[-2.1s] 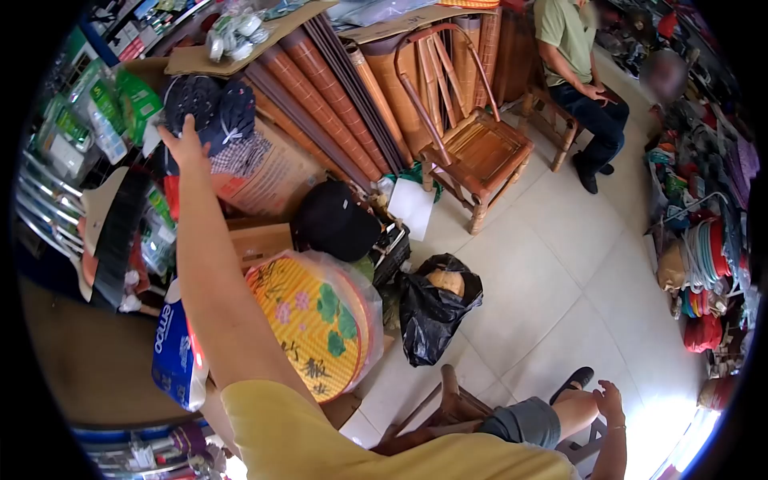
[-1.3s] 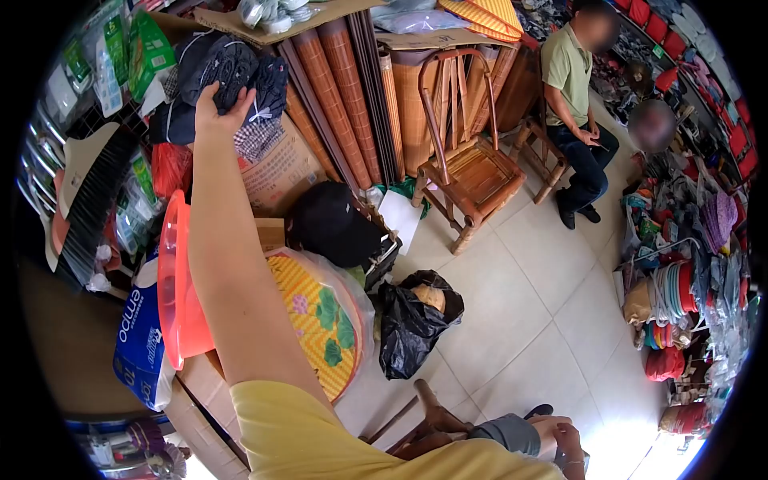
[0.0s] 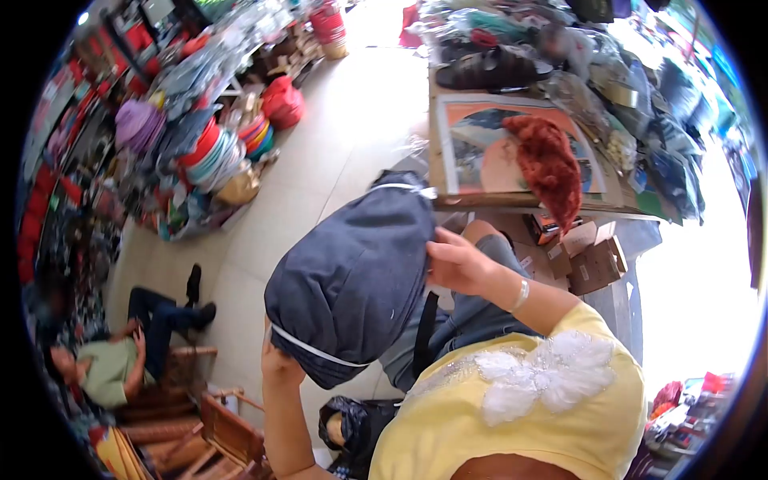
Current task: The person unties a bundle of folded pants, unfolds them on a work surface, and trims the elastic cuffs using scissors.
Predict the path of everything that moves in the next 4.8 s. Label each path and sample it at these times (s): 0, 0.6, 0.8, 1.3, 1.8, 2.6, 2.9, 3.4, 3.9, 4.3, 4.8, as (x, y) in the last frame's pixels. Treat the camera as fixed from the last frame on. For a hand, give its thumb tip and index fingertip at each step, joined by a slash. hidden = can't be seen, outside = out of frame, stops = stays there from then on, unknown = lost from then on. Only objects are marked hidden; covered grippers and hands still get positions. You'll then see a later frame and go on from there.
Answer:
bundle of dark navy cuffed garments: (354, 276) (471, 138) (479, 138) (513, 135) (517, 122) (499, 129) (530, 124) (535, 146) (524, 142) stops
rust-red cloth: (548, 162) (565, 153) (620, 148) (658, 151) (658, 165) stops
white tie string: (314, 352) (414, 150) (417, 135) (445, 95) (451, 116) (451, 116) (492, 98) (486, 140) (479, 175) (468, 173) (491, 173)
white tie string: (414, 188) (536, 116) (554, 126) (593, 137) (565, 109) stops
left hand: (288, 357)/(283, 299) (398, 135)/(399, 124) (398, 121)/(398, 103) (428, 83)/(454, 78) (438, 109)/(427, 96) (435, 146)/(433, 112) (475, 108)/(464, 98) (505, 142)/(492, 106) (448, 135)/(456, 124) (452, 140)/(458, 121) (488, 173)/(484, 162)
right hand: (430, 239)/(404, 228) (569, 159)/(566, 137) (637, 157)/(637, 138) (656, 167)/(662, 154) (580, 145)/(579, 125) (535, 162)/(528, 130) (582, 101)/(581, 91) (538, 128)/(534, 122) (508, 167)/(509, 155) (482, 178)/(484, 170) (497, 162)/(501, 162)

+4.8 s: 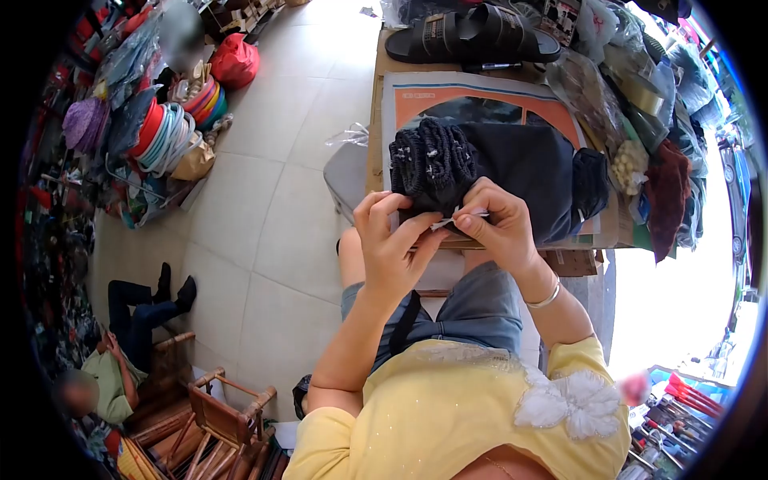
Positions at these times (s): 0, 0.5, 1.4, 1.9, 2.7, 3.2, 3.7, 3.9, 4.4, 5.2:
bundle of dark navy cuffed garments: (494, 172) (494, 172) (506, 175) (518, 172) (512, 175) (567, 162) (526, 169) (524, 167) (516, 167) (521, 173)
white tie string: (446, 222) (419, 227) (519, 117) (562, 105) (539, 106) stops
white tie string: (581, 149) (581, 149) (581, 149) (581, 149) (581, 149) (628, 152) (592, 208) (592, 208) (609, 208) (548, 61)
left hand: (440, 229)/(435, 218) (382, 234)/(380, 238) (439, 233)/(439, 205) (569, 209)/(592, 180) (560, 200)/(578, 167) (596, 170)/(622, 141) (553, 216)/(574, 204) (552, 215)/(573, 204) (544, 219)/(564, 209) (492, 223)/(498, 184)
right hand: (454, 222)/(461, 221) (456, 219)/(461, 218) (610, 132)/(615, 156) (607, 192)/(628, 162) (596, 205)/(612, 198) (606, 234)/(640, 208) (618, 232)/(635, 214) (600, 220)/(613, 191) (665, 212)/(656, 203) (596, 94)/(595, 75)

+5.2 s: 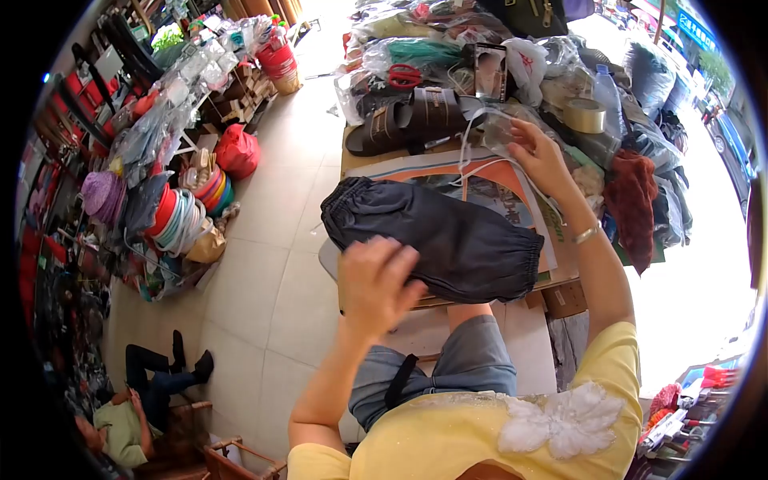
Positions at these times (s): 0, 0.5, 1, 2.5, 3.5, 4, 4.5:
bundle of dark navy cuffed garments: (434, 238) (416, 231) (406, 233) (434, 195) stops
single dark navy garment with elastic cuffs: hidden hidden hidden (440, 212) (452, 229) (457, 224) (471, 217)
red-handled scissors: (404, 76) (403, 76) (406, 87) (477, 218) (466, 225) (458, 255) (452, 268)
white tie string: (475, 125) (455, 154) (455, 154) hidden hidden hidden hidden
left hand: (420, 282)/(410, 252) (370, 239)/(320, 210) (367, 243)/(346, 225) (397, 256)/(383, 230) (411, 225)/(418, 217) (422, 251)/(414, 232) (417, 234)/(420, 228)
right hand: (514, 142)/(512, 124) (402, 82)/(399, 69) (403, 93)/(398, 77) (463, 234)/(466, 221) (439, 245)/(452, 234) (458, 294)/(466, 277) (460, 294)/(470, 251)

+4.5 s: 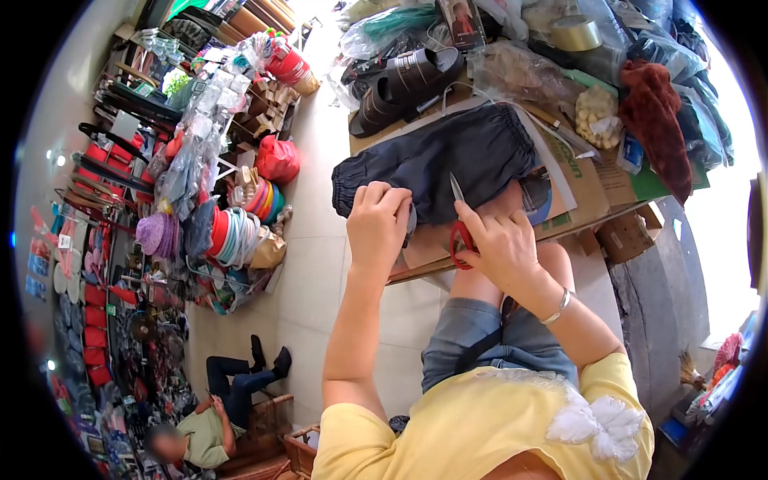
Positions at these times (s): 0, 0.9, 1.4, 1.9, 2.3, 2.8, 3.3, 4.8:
single dark navy garment with elastic cuffs: (456, 170) (435, 175) (427, 169) (423, 169) (428, 169) (429, 173) stops
red-handled scissors: (462, 226) (455, 236) (440, 210) (418, 213) (425, 212) (427, 214) (429, 215) (434, 217)
left hand: (405, 200)/(405, 193) (388, 198)/(389, 195) (401, 224)/(371, 199) (397, 225)/(357, 205) stops
right hand: (466, 252)/(462, 205) (464, 268)/(451, 216) (456, 231)/(439, 193) (426, 236)/(413, 194) (438, 231)/(421, 196) (443, 228)/(423, 197) (444, 230)/(424, 199) (437, 236)/(432, 202)

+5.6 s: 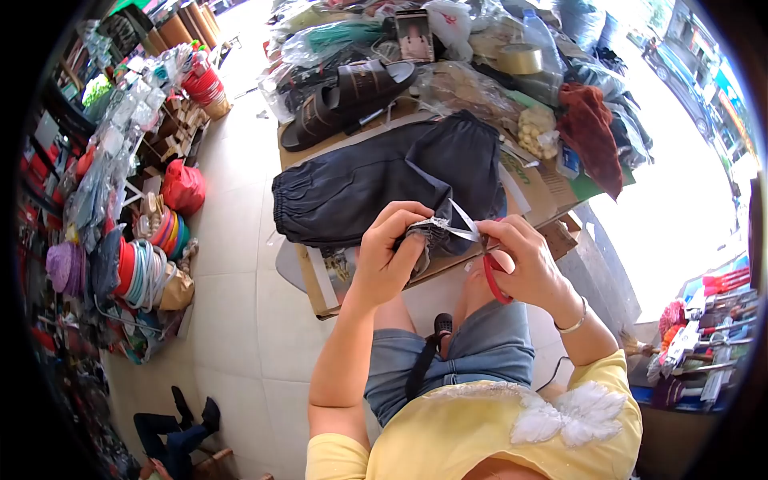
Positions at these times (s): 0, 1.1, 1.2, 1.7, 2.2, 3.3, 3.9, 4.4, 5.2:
single dark navy garment with elastic cuffs: (456, 182) (475, 185) (474, 185) (477, 187) (479, 185) (481, 186) (478, 187) (474, 187) (438, 186)
red-handled scissors: (482, 244) (496, 255) (495, 255) (501, 257) (506, 263) (514, 270) (511, 272) (566, 290) (545, 213)
left hand: (416, 235)/(427, 231) (446, 242)/(456, 235) (445, 242)/(455, 235) (454, 247)/(461, 237) (458, 244)/(464, 239) (456, 261)/(475, 248) (452, 262)/(471, 250) (433, 257)/(452, 240) (374, 249)/(374, 222)
right hand: (477, 275)/(477, 228) (493, 283)/(496, 241) (493, 284)/(495, 242) (506, 276)/(503, 244) (505, 289)/(507, 253) (511, 295)/(514, 258) (508, 306)/(510, 264) (560, 320)/(557, 287) (545, 231)/(560, 205)

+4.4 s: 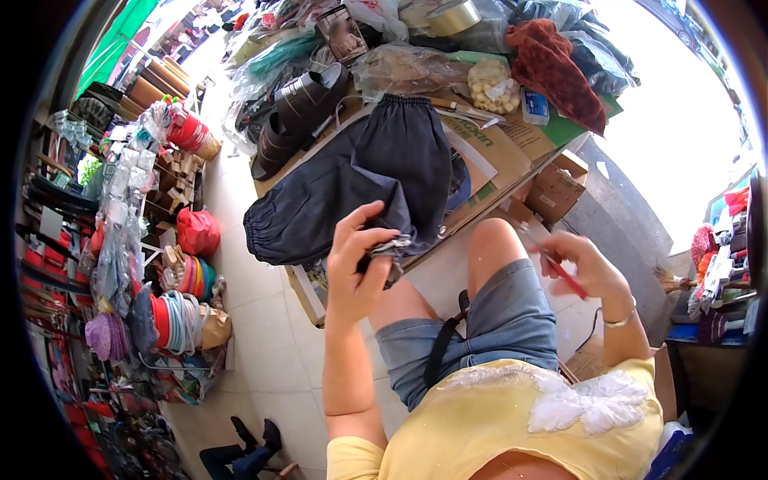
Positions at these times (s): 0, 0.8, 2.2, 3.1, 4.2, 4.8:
single dark navy garment with elastic cuffs: (402, 175) (369, 184) (320, 237) (305, 264) (310, 257) (310, 265)
red-handled scissors: (546, 257) (504, 175) (465, 135) stops
left hand: (379, 255)/(390, 235) (324, 261)/(317, 236) (356, 239)/(350, 224) (367, 240)/(354, 233) (323, 256)/(318, 243) (362, 260)/(337, 226)
right hand: (546, 292)/(537, 254) (509, 195)/(518, 161) (381, 191)/(376, 178) (383, 239)/(378, 220) (408, 227)/(405, 220) (406, 235)/(403, 220)

